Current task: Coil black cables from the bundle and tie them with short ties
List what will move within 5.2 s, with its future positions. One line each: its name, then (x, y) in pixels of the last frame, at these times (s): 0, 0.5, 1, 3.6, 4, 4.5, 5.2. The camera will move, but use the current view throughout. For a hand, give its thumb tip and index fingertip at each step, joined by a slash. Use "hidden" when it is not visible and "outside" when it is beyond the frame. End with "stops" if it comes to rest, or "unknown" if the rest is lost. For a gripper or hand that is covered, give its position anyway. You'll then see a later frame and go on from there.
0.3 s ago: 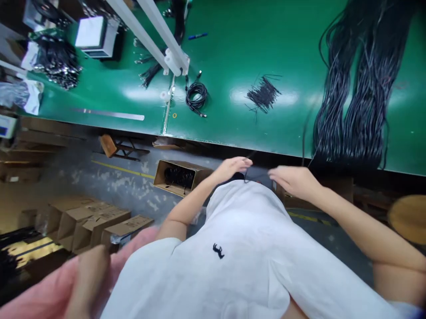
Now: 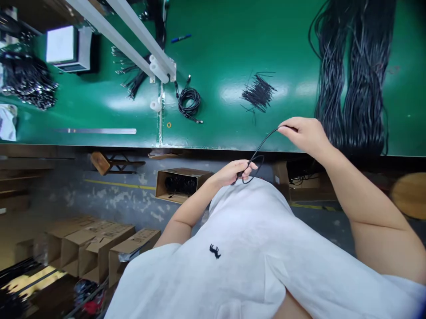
black cable: (254, 164) (214, 145) (281, 113) (213, 132) (229, 143) (242, 138) (225, 142)
left hand: (250, 163)/(255, 168) (193, 133)/(201, 131) (287, 108)/(286, 121) (204, 128)/(206, 129) (211, 130)/(212, 136) (251, 136)/(253, 141) (209, 127)/(217, 122)
right hand: (279, 130)/(275, 132) (288, 129)/(287, 134) (294, 106)/(290, 114) unknown

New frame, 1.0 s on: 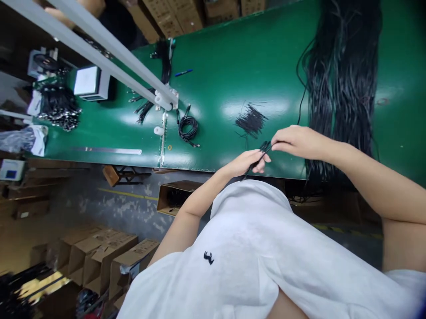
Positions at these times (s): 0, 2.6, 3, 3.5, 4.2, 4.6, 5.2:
black cable: (262, 152) (200, 168) (215, 179) (225, 175) (214, 174) (248, 181) (229, 177)
left hand: (265, 151)/(267, 159) (193, 163)/(193, 168) (197, 169)/(196, 177) (231, 177)/(236, 177) (197, 165)/(203, 162) (253, 181)/(255, 186) (211, 164)/(217, 175)

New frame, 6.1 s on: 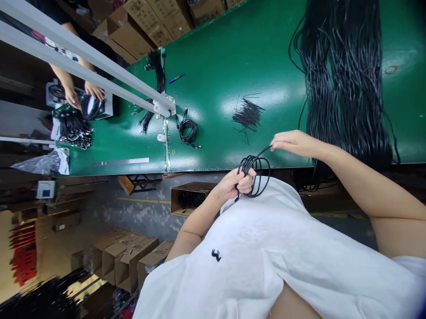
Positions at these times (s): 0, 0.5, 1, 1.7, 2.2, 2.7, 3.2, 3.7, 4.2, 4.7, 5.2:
black cable: (254, 175) (224, 167) (223, 173) (248, 180) (234, 186) (220, 197) (227, 179) (229, 159) (221, 159) (214, 162) (228, 163)
short black twist tie: hidden hidden hidden hidden hidden hidden hidden hidden (255, 119) (256, 141) (222, 161)
left hand: (246, 168)/(247, 173) (234, 167)/(236, 168) (206, 167)/(212, 164) (249, 193)/(259, 192) (226, 181)/(229, 192) (211, 195)/(219, 199) (224, 178)/(230, 188) (232, 163)/(236, 170) (220, 158)/(227, 165) (218, 163)/(223, 169) (223, 167)/(227, 163)
right hand: (278, 143)/(276, 149) (260, 187)/(265, 188) (307, 139)/(306, 145) (254, 173)/(252, 168) (233, 179)/(235, 179) (221, 196)/(220, 191) (231, 179)/(226, 177) (253, 116)/(257, 118) (257, 119)/(258, 119) (254, 140)/(254, 141) (224, 165)/(228, 165)

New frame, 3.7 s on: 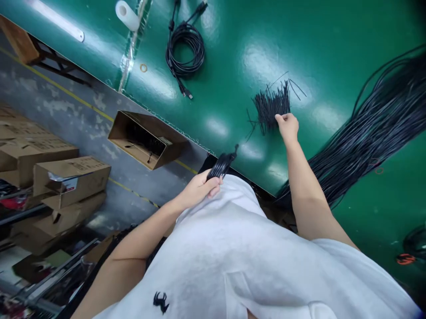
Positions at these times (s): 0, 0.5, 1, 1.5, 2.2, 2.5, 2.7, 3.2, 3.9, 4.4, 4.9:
black cable: (222, 166) (206, 167) (186, 176) (205, 186) (196, 186) (187, 201) (190, 194) (181, 144) (197, 150) (210, 150) (205, 149)
short black twist tie: hidden (274, 118) (260, 156) (211, 162) hidden hidden hidden hidden hidden hidden hidden
left hand: (221, 177)/(220, 183) (212, 163)/(213, 170) (205, 171)/(207, 175) (209, 177)/(215, 167) (212, 176)/(211, 177) (212, 178)/(206, 176) (215, 172)/(212, 172) (194, 142)/(201, 124) (219, 164)/(220, 148) (221, 148)/(224, 144) (226, 150)/(223, 149)
right hand: (275, 115)/(276, 120) (274, 119)/(275, 120) (259, 155)/(258, 153) (211, 171)/(214, 168) (208, 178)/(211, 172) (211, 177)/(206, 167) (213, 171)/(216, 168) (208, 138)/(214, 142) (223, 143)/(225, 143) (221, 140)/(223, 140) (224, 152)/(224, 152)

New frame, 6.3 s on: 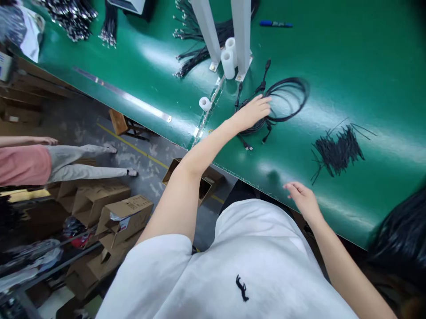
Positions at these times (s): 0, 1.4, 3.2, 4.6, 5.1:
black cable: (285, 99) (249, 122) stops
black cable: hidden (381, 267) (350, 284) (265, 290) outside
left hand: (261, 114)/(266, 119) (279, 239)/(280, 240) (267, 276)/(262, 272) (250, 310)/(263, 314) outside
right hand: (288, 185)/(283, 188) (378, 264)/(384, 265) unknown

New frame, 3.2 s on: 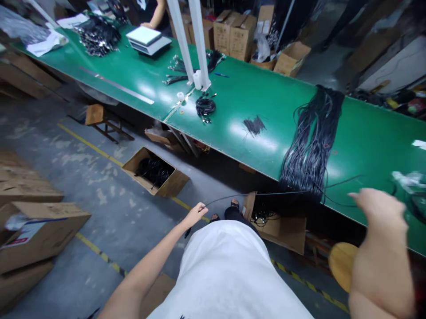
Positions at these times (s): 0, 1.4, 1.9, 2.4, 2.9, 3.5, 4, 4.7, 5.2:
black cable: (266, 194) (203, 190) (242, 207) (222, 192) (221, 183) (240, 205) (236, 213) (182, 184) (241, 206)
left hand: (211, 207)/(209, 213) (186, 179)/(195, 177) (245, 203)/(245, 210) (206, 180)/(215, 175) (208, 177)/(211, 180) (238, 198)/(239, 203) (229, 198)/(233, 210) (169, 165)/(177, 157) (246, 207)/(247, 217)

